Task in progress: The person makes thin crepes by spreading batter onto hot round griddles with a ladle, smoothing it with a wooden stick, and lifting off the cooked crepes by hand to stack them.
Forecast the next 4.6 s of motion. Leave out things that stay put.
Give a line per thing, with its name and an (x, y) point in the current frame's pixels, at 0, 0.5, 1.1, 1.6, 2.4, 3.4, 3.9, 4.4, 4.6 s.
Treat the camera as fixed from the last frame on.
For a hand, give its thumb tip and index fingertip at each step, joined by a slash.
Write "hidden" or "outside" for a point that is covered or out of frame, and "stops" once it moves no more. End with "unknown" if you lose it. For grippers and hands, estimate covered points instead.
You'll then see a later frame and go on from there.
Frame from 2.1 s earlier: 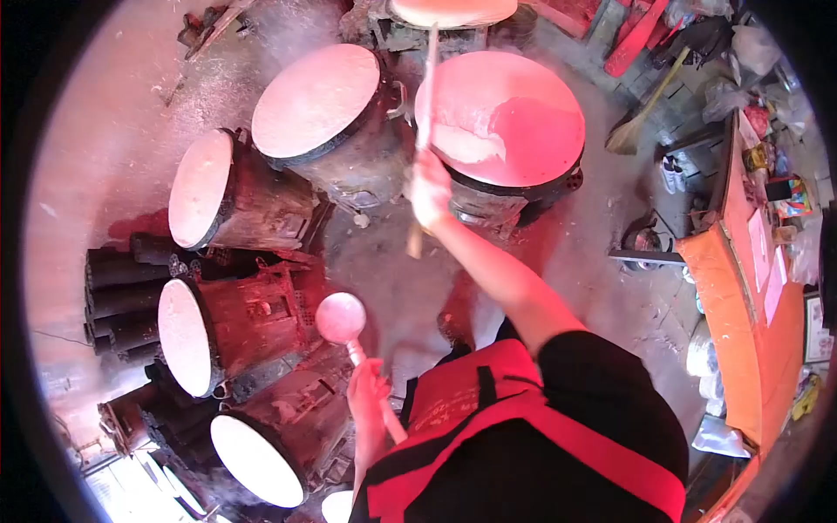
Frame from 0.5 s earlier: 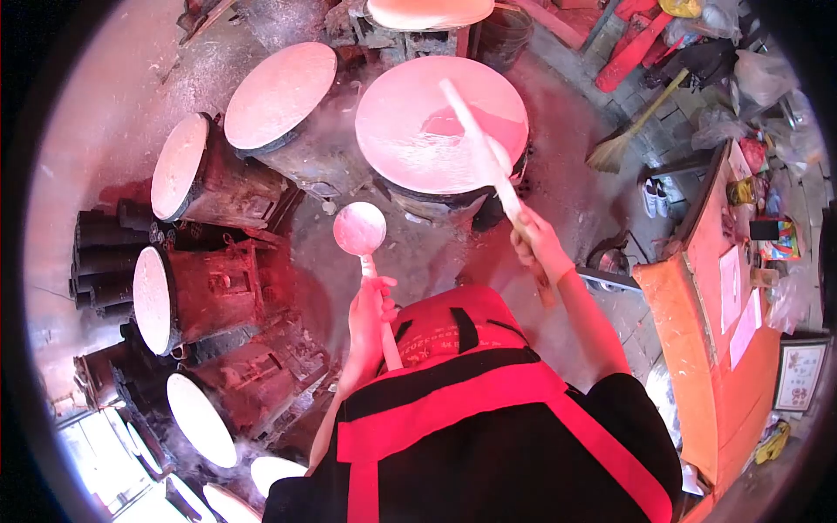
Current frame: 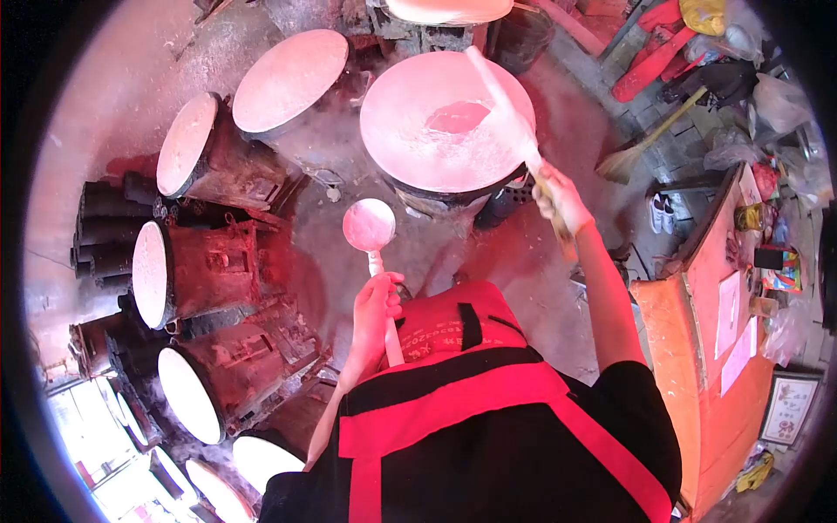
metal ladle with pale handle: (377, 267) (350, 240) (354, 241) (378, 175) (331, 227) (173, 247) (140, 260) (140, 223) (145, 208)
long flat wooden stick: (527, 150) (490, 154) (488, 171) (494, 202) (512, 187) (174, 169) (142, 196) (134, 75) outside
thin round crepe: (187, 143) (187, 143) (187, 143) (187, 143) (187, 143) (187, 143) (174, 148) (147, 114) (183, 44)
left hand: (384, 276)/(398, 276) (355, 260)/(366, 263) (358, 261)/(364, 267) (391, 183)/(389, 187) (340, 238)/(340, 241) (178, 246)/(180, 246) (143, 258)/(145, 256) (142, 224)/(145, 221) (146, 211)/(150, 207)
right hand: (542, 170)/(533, 163) (480, 181)/(488, 169) (489, 180)/(494, 177) (484, 241)/(492, 226) (506, 206)/(513, 187) (192, 171)/(202, 169) (157, 189)/(159, 181) (142, 95)/(144, 94) (174, 9)/(179, 7)

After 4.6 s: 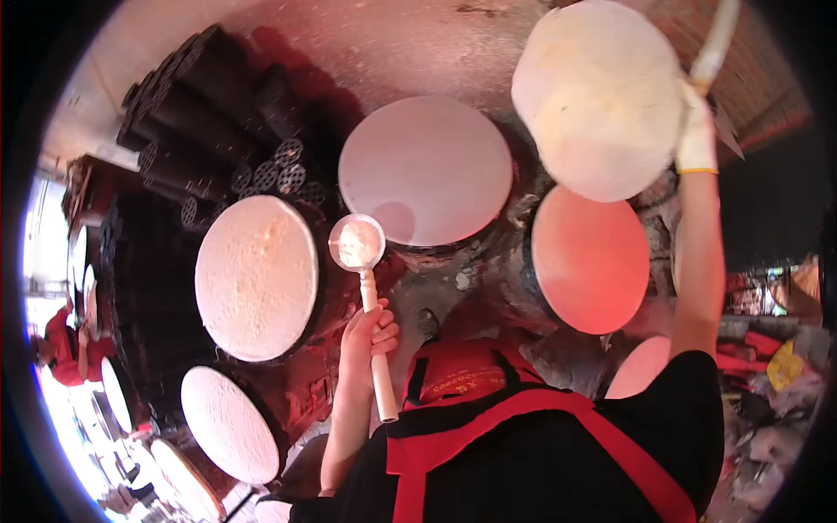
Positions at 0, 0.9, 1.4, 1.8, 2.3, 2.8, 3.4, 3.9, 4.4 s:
metal ladle with pale handle: (369, 292) (527, 413) outside outside outside outside outside outside outside
long flat wooden stick: (713, 52) (721, 320) (531, 316) outside outside outside outside outside outside
thin round crepe: (599, 101) (695, 264) stops
left hand: (377, 307)/(384, 300) (536, 413)/(529, 400) outside outside outside outside outside outside outside
right hand: (680, 84)/(667, 75) (708, 315)/(704, 315) (549, 366)/(557, 365) outside outside outside outside outside outside

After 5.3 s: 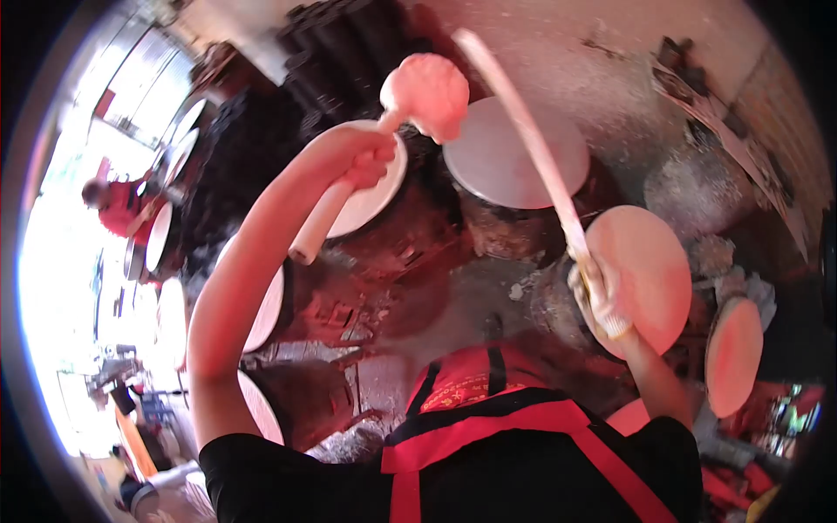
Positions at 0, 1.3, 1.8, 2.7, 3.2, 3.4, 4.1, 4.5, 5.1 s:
metal ladle with pale handle: (379, 135) (414, 128) (379, 168) (404, 203) (407, 215) (418, 224) (398, 215) (316, 276) (310, 281)
long flat wooden stick: (560, 196) (537, 187) (548, 178) (520, 140) (533, 144) (550, 138) (549, 206) (438, 149) (479, 200)
left hand: (391, 139)/(393, 146) (422, 150)/(413, 151) (391, 187)/(389, 190) (424, 217)/(426, 212) (432, 229)/(430, 225) (441, 235)/(439, 236) (401, 219)/(401, 222) (323, 285)/(325, 286) (316, 291)/(321, 289)
right hand: (588, 262)/(573, 250) (527, 197)/(537, 193) (538, 191)/(545, 187) (536, 164)/(534, 158) (563, 163)/(553, 160) (576, 151)/(568, 146) (589, 248)/(582, 241) (439, 162)/(432, 167) (474, 207)/(482, 204)

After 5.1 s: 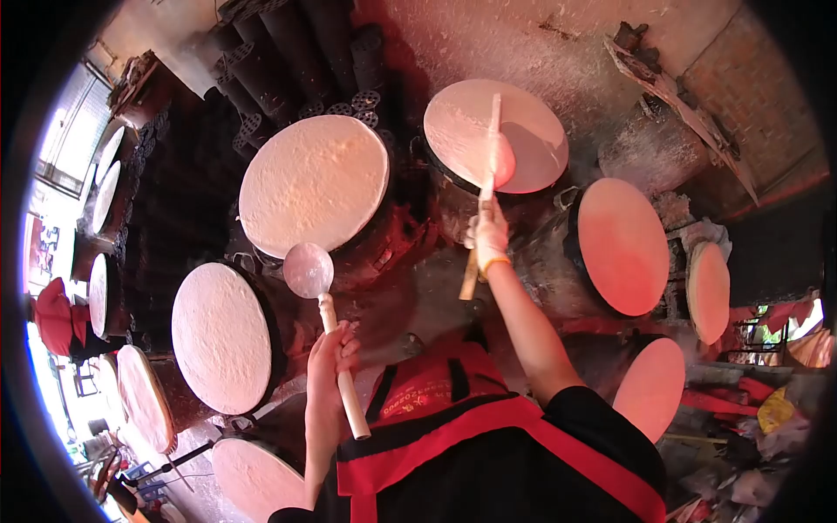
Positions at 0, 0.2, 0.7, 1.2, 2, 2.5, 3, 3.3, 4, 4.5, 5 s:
metal ladle with pale handle: (328, 318) (340, 318) (395, 289) (465, 257) (471, 236) (474, 218) (496, 163) (490, 180) (303, 354) (311, 457) (297, 490)
long flat wooden stick: (488, 190) (504, 182) (526, 188) (562, 174) (573, 184) (547, 181) (529, 190) (529, 197) (433, 215) (287, 293) (225, 312)
left hand: (340, 328)/(344, 324) (353, 329)/(355, 324) (411, 304)/(411, 301) (478, 268)/(477, 266) (479, 247)/(483, 249) (484, 229)/(483, 232) (498, 160)/(500, 163) (492, 182)/(496, 189) (310, 357)/(321, 354) (318, 459)/(323, 455) (306, 487)/(308, 482)
right hand: (487, 197)/(487, 193) (498, 183)/(491, 188) (524, 201)/(519, 196) (570, 190)/(562, 186) (561, 198)/(559, 191) (560, 199)/(554, 192) (544, 210)/(536, 200) (548, 218)/(545, 204) (465, 254)/(463, 230) (323, 307)/(333, 305) (249, 298)/(254, 290)

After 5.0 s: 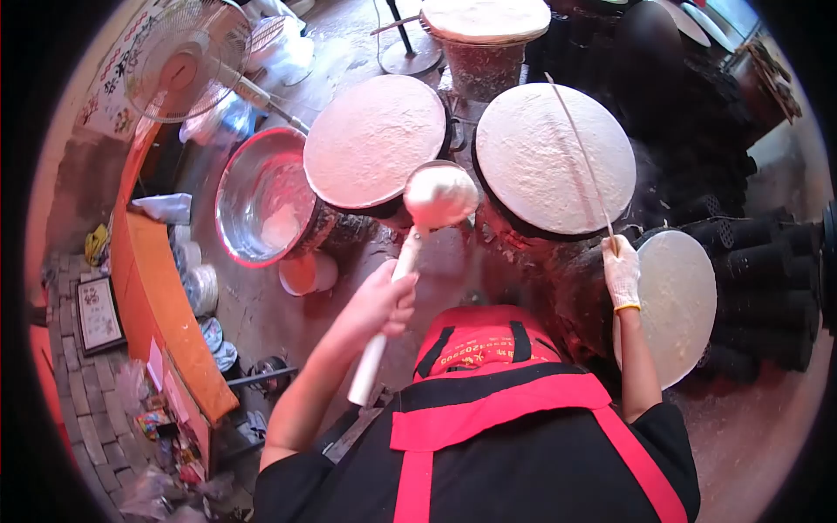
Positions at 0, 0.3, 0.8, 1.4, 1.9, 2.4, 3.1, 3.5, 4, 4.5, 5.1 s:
metal ladle with pale handle: (407, 258) (423, 271) (285, 303) (213, 262) (227, 198) (250, 127) (348, 111) (358, 107) (300, 103) (252, 227) (269, 270)
long flat wooden stick: (599, 199) (601, 188) (345, 181) (272, 163) (423, 49) (559, 1) (488, 69) (422, 166) (382, 166) (354, 138) (341, 150)
thin round crepe: (374, 140) (374, 140) (374, 140) (346, 144) (395, 13) (484, 10) stops
left hand: (412, 276)/(416, 276) (419, 277)/(432, 280) (286, 313)/(296, 310) (213, 271)/(221, 267) (225, 208)/(234, 203) (238, 145)/(253, 133) (349, 122)/(355, 124) (344, 116)/(348, 112) (290, 117)/(293, 117) (258, 230)/(254, 238) (277, 260)/(277, 267)
right hand: (607, 240)/(610, 243) (610, 236)/(613, 244) (387, 196)/(395, 195) (312, 164)/(321, 164) outside (535, 12)/(537, 20) (490, 69)/(482, 78) (418, 216)/(424, 193) (378, 183)/(391, 167) (351, 145)/(361, 135) (340, 155)/(349, 147)

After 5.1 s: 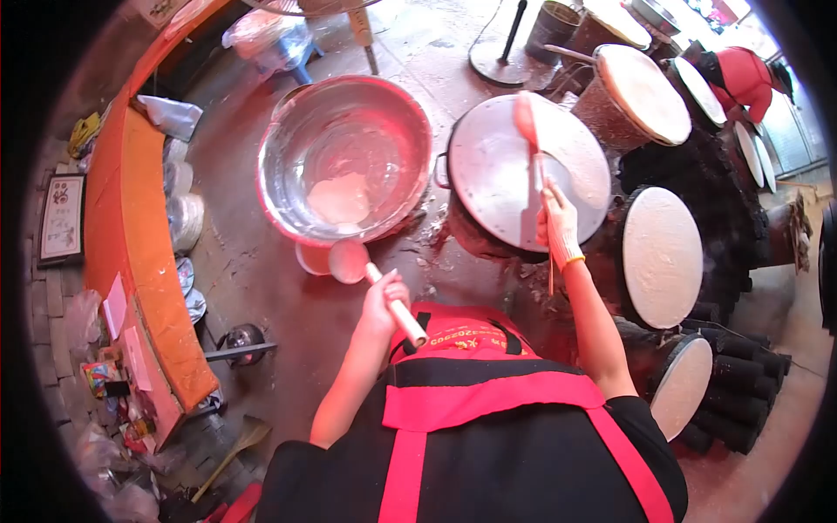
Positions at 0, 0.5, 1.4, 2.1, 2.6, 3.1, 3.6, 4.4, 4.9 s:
metal ladle with pale handle: (375, 278) (425, 327) (442, 349) (419, 315) (326, 328) (318, 337) (353, 331) (459, 329) (459, 303)
long flat wooden stick: (541, 183) (553, 198) (581, 194) (569, 242) (445, 175) (489, 248) (520, 253) (585, 253) (592, 255)
left hand: (392, 269)/(390, 279) (438, 312)/(436, 314) (461, 340)/(455, 329) (439, 313)/(440, 308) (343, 337)/(349, 325) (334, 343)/(340, 331) (374, 341)/(379, 331) (481, 332)/(483, 325) (472, 315)/(469, 314)
right hand: (547, 192)/(546, 183) (560, 204)/(553, 193) (605, 211)/(591, 201) (592, 265)/(581, 252) (447, 186)/(433, 191) (487, 252)/(489, 248) (520, 278)/(521, 266) (595, 282)/(589, 267) (581, 264)/(588, 250)

